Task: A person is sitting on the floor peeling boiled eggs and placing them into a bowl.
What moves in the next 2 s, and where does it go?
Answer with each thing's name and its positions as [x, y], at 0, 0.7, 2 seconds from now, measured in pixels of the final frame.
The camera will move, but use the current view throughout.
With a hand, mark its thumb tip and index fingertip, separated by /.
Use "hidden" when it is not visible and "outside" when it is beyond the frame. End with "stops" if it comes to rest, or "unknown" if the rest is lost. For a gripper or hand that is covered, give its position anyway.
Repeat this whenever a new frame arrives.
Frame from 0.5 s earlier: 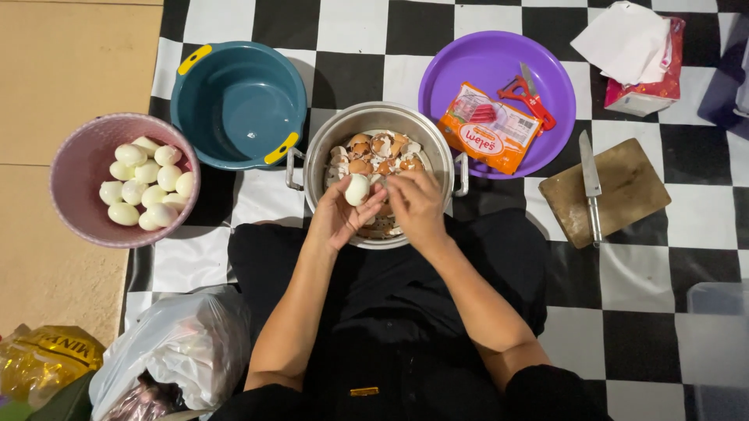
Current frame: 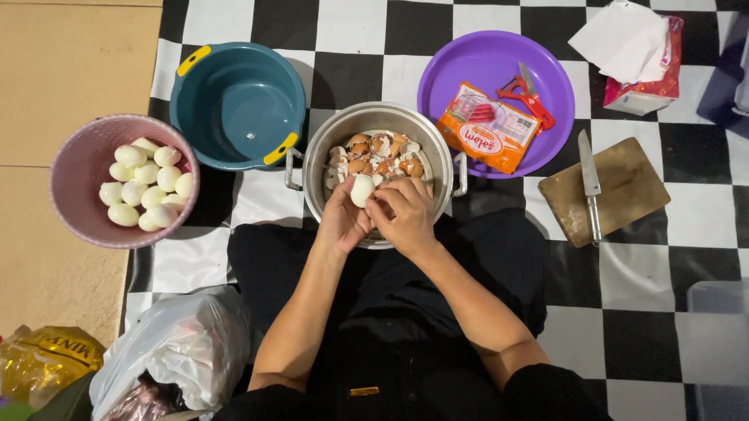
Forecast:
peeled white boiled egg: [362, 189] [279, 172] [141, 189]
left hand: [349, 175]/[366, 177] [270, 159]/[290, 152] [273, 176]/[270, 158]
right hand: [363, 197]/[375, 195] [415, 187]/[409, 174] [394, 201]/[403, 181]

